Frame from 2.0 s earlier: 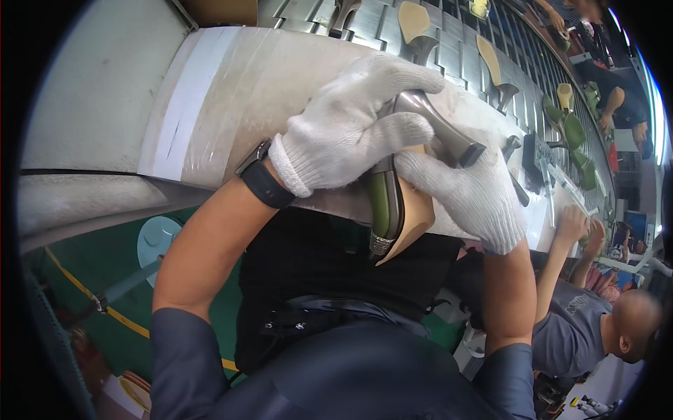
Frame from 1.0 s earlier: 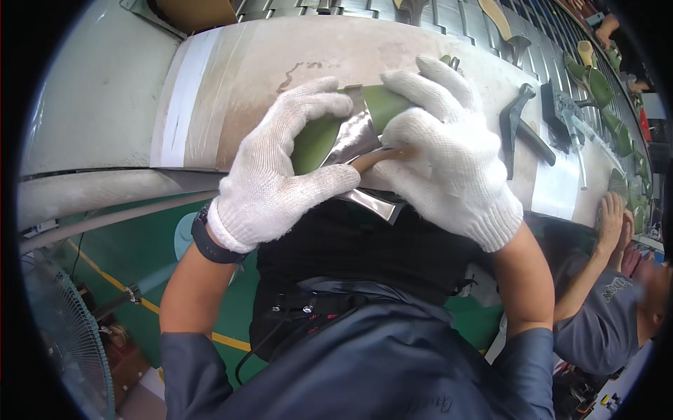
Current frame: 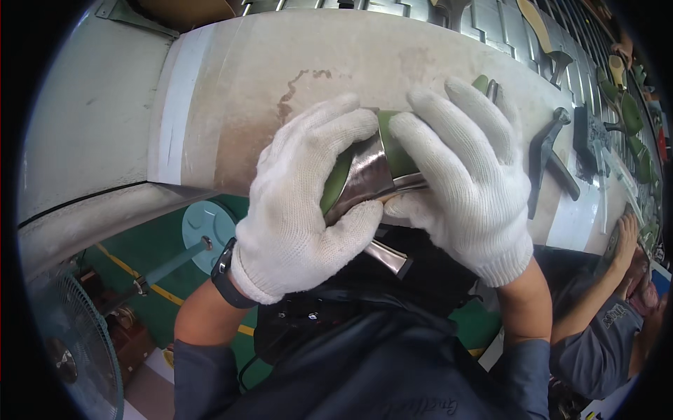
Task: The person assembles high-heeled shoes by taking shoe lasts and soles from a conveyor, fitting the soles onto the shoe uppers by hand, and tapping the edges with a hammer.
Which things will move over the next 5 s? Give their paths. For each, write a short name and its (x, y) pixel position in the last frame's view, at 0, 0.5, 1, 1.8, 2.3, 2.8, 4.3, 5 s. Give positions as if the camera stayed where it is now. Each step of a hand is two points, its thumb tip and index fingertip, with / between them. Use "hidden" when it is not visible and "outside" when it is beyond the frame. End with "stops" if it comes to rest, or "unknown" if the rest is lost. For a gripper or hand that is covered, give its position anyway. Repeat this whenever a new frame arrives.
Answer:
high-heeled shoe on green last: (384, 157) (388, 161) (400, 153) (430, 153) (433, 154) (446, 148) (419, 154) (435, 155)
cobbler's hammer: (547, 155) (547, 155) (547, 155) (544, 169) (548, 204) (566, 144) (436, 274) (557, 208)
left hand: (353, 193)/(364, 116) (353, 200)/(371, 109) (393, 188)/(399, 94) (424, 179)/(474, 78) (415, 186)/(479, 90) (421, 197)/(484, 93) (408, 159)/(436, 98) (445, 182)/(451, 88)
right hand: (389, 205)/(411, 121) (411, 192)/(403, 110) (443, 188)/(447, 166) (547, 172)/(551, 135) (516, 197)/(525, 160) (525, 145)/(516, 117) (401, 249)/(416, 218) (509, 196)/(515, 160)

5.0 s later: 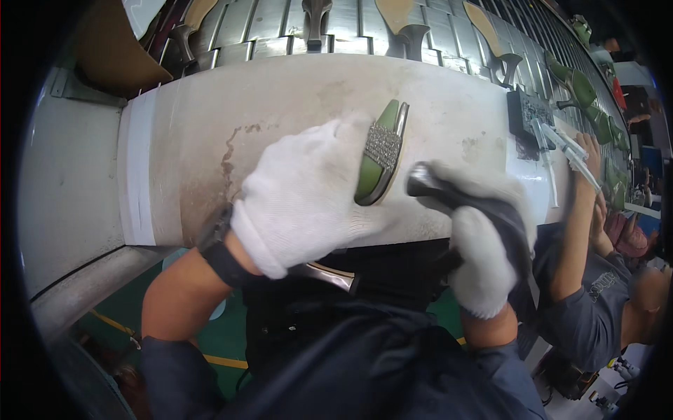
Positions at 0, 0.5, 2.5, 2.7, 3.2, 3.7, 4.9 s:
high-heeled shoe on green last: (363, 184) (340, 129) (268, 186) (269, 182) (269, 186) (277, 193) (275, 197)
cobbler's hammer: (484, 210) (457, 119) (436, 290) (421, 318) (414, 288) (423, 187) (351, 94)
left hand: (377, 206)/(370, 116) (362, 174)/(336, 69) (310, 228)/(310, 220) (314, 232)/(317, 219) (309, 228)/(302, 223) (324, 243)/(310, 244) (322, 244)/(319, 243)
right hand: (436, 208)/(434, 173) (443, 98)/(426, 92) (361, 293)/(365, 272) (362, 312)/(350, 297) (357, 303)/(359, 266) (356, 212)/(360, 181) (288, 144)/(296, 139)

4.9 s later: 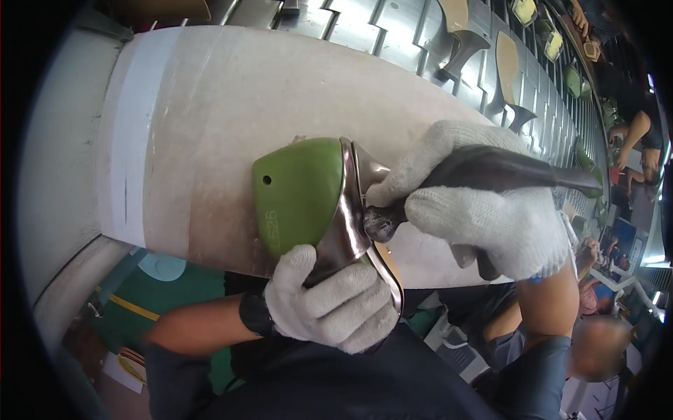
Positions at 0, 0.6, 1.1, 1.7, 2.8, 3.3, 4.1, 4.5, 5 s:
high-heeled shoe on green last: (328, 220) (317, 216) (340, 238) (450, 177) outside stops
cobbler's hammer: (478, 173) (477, 270) (466, 237) (470, 207) stops
shoe upper on green last: (524, 10) (524, 10) (524, 10) (524, 10) (524, 10) outside (415, 133) (188, 116) (205, 142)
tan sole with high heel: (510, 79) (510, 79) (510, 79) (510, 79) (515, 84) outside (536, 151) (375, 144) (361, 129)
left hand: (388, 295)/(386, 295) (363, 269)/(358, 277) (372, 304)/(358, 287) (299, 215)/(304, 151) (322, 233)/(330, 204) (320, 254)/(322, 224) (328, 222)/(359, 250) (158, 171)/(164, 106) (143, 228)/(192, 139)
right hand: (428, 221)/(413, 198) (471, 285)/(445, 245) (468, 228)/(474, 207) (525, 228)/(498, 142) (523, 75)/(519, 72) (518, 1)/(537, 12) (534, 229)/(469, 141) (374, 133)/(362, 124) (394, 152)/(357, 187)

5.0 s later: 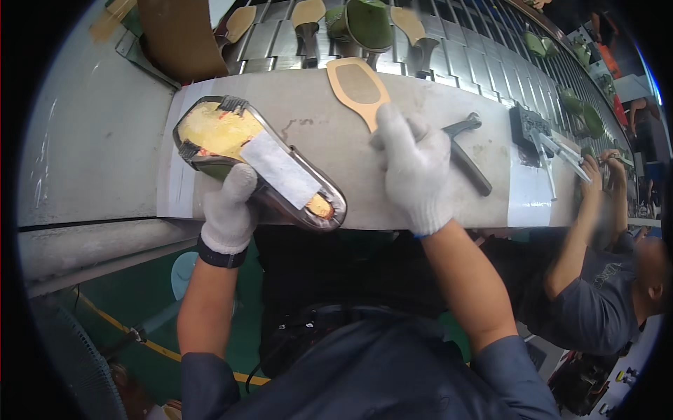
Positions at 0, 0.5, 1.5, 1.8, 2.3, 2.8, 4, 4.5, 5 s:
shoe upper on green last: (261, 163) (259, 163) (324, 129) (352, 174) (346, 207) (370, 209) (308, 254) (312, 186) (362, 117)
tan sole with high heel: (366, 103) (379, 111) (457, 185) (464, 266) (371, 311) (380, 277) (361, 339) (353, 228) (375, 152)
left hand: (236, 164)/(262, 133) (227, 181)/(260, 128) (260, 72)/(292, 36) (328, 117)/(349, 44) (378, 296)/(393, 151) (407, 339)/(415, 184) (355, 275)/(348, 254) (314, 27)/(404, 48) (329, 121)/(370, 40)
right hand: (384, 103)/(375, 140) (380, 144)/(396, 124) (436, 189)/(425, 174) (448, 256)/(422, 246) (382, 272)/(348, 264) (385, 278)/(360, 273) (324, 335)/(320, 317) (419, 185)/(373, 177) (403, 182)/(371, 178)

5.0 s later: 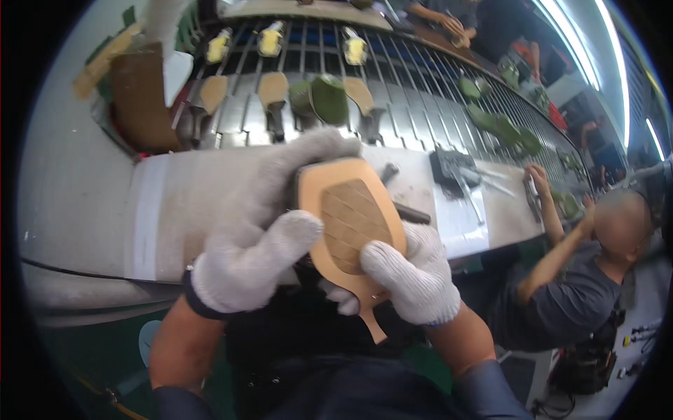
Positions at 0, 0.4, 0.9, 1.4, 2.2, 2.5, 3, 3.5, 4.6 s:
shoe upper on green last: (331, 199) (274, 262) (253, 279) (243, 269) (271, 253) (322, 239) (284, 259) (249, 268) (247, 260)
tan sole with high heel: (353, 236) (279, 314) (234, 324) (220, 306) (240, 278) (346, 256) (281, 274) (272, 292) (267, 259)
left hand: (317, 214)/(333, 136) (199, 259)/(221, 249) (211, 270)/(197, 254) (203, 250)/(178, 231) (235, 226)/(214, 199) (212, 178)/(262, 180) (219, 186)/(249, 196) (227, 214)/(264, 222) (241, 159)/(270, 172)
right hand: (366, 243)/(339, 243) (314, 341)/(311, 329) (261, 346)/(267, 332) (255, 329)/(264, 309) (271, 295)/(293, 236) (386, 198)/(378, 158) (302, 279)/(310, 234) (298, 321)/(273, 300) (257, 213)/(236, 187)

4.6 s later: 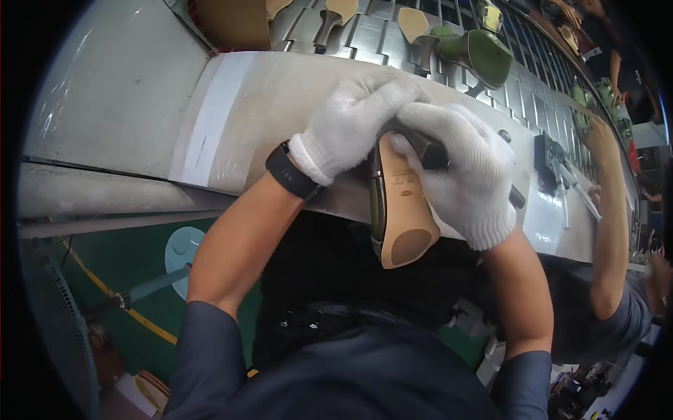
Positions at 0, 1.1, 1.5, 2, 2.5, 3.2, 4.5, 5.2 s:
cobbler's hammer: (511, 178) (511, 178) (511, 178) (511, 178) (511, 178) (511, 178) (496, 180) (510, 176)
shoe upper on green last: (379, 194) (404, 195) (401, 199) (375, 161) (386, 161) (388, 161) (419, 155) (425, 154)
tan sole with high heel: (405, 199) (430, 195) (429, 197) (395, 203) (393, 199) (389, 210) (434, 170) (432, 176)
left hand: (407, 79)/(427, 105) (439, 92)/(441, 108) (439, 102)/(438, 105) (378, 147)/(368, 103) (364, 208)/(350, 169) (374, 189)/(374, 122) (404, 184)/(440, 107) (401, 193)/(446, 113)
right hand: (406, 144)/(404, 107) (415, 147)/(420, 136) (409, 164)/(415, 139) (381, 175)/(407, 150) (411, 193)/(421, 154) (407, 194)/(422, 182) (492, 157)/(471, 142) (473, 168)/(476, 146)

